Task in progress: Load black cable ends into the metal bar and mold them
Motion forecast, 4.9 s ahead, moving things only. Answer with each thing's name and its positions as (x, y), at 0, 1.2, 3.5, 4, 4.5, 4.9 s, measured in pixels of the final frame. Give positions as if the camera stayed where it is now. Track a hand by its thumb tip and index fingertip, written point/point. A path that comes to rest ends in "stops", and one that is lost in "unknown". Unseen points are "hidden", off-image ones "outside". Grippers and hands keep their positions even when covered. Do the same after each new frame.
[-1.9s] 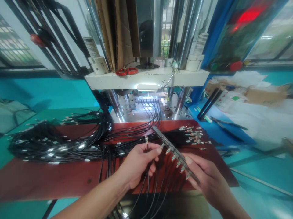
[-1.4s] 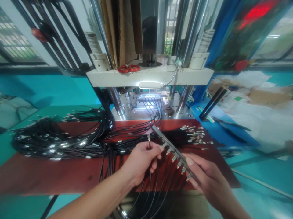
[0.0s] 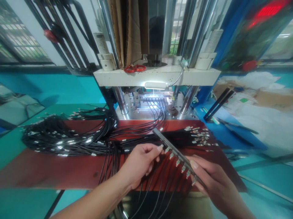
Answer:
long metal bar: (177, 153) (170, 154) (162, 162) stops
long metal bar: (154, 99) (154, 99) (157, 103) (153, 106) (144, 124) (145, 123)
bunch of black cables with metal ends: (158, 116) (158, 116) (152, 126) (53, 91) (89, 113) (89, 112)
left hand: (163, 146)/(162, 156) (150, 139)/(148, 149) (160, 123)/(162, 126) (55, 84)/(59, 84) (98, 98)/(97, 97) (118, 118)/(120, 119)
right hand: (190, 161)/(178, 158) (183, 169)/(174, 160) (160, 90)/(160, 91) (160, 105)/(164, 110) (159, 120)/(161, 122) (157, 121)/(160, 121)

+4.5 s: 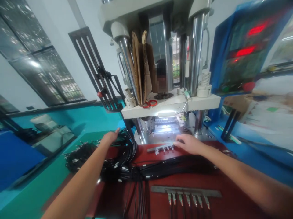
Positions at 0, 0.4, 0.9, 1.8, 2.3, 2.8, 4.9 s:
long metal bar: (186, 191) (186, 191) (186, 191) (186, 191) (186, 191) (186, 191) (168, 125)
long metal bar: (162, 147) (163, 147) (160, 146) (165, 148) (170, 144) stops
bunch of black cables with metal ends: (188, 210) (188, 210) (188, 210) (188, 210) (188, 210) (188, 210) (173, 143)
left hand: (123, 127)/(122, 126) (139, 143)/(141, 144) (153, 151)/(155, 149) (158, 151)/(157, 147) (158, 149)/(158, 144) (160, 194)/(164, 185) (158, 119)/(157, 120)
right hand: (175, 142)/(178, 145) (174, 144)/(176, 144) (167, 146)/(167, 148) (176, 152)/(174, 152) outside outside/(257, 198) (178, 114)/(179, 114)

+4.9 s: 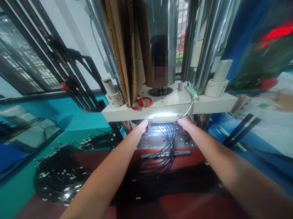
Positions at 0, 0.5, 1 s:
left hand: (152, 118)/(151, 119) (151, 126)/(153, 121) (151, 127)/(154, 125)
right hand: (175, 112)/(176, 111) (175, 119)/(176, 120) (180, 125)/(177, 124)

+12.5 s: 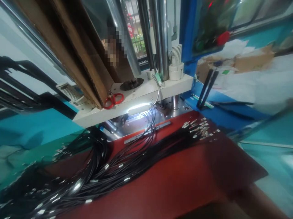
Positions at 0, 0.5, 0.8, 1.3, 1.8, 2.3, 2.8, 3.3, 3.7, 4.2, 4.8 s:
bunch of black cables with metal ends: (147, 127) (147, 127) (137, 135) (130, 134) stops

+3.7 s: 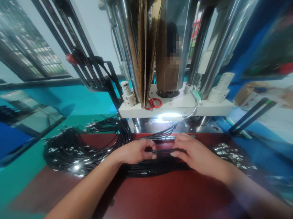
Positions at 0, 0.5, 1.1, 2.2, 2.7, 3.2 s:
bunch of black cables with metal ends: (164, 151) (163, 150) (164, 150) (167, 144) (195, 163) (175, 139)
left hand: (157, 157)/(155, 155) (159, 165)/(158, 157) (157, 157)/(155, 155) (157, 155)/(157, 152) (191, 174)/(195, 180) (179, 161)/(179, 155)
right hand: (174, 152)/(175, 155) (174, 147)/(174, 151) (175, 150)/(174, 149) (189, 139)/(181, 133) (208, 146)/(199, 144) unknown

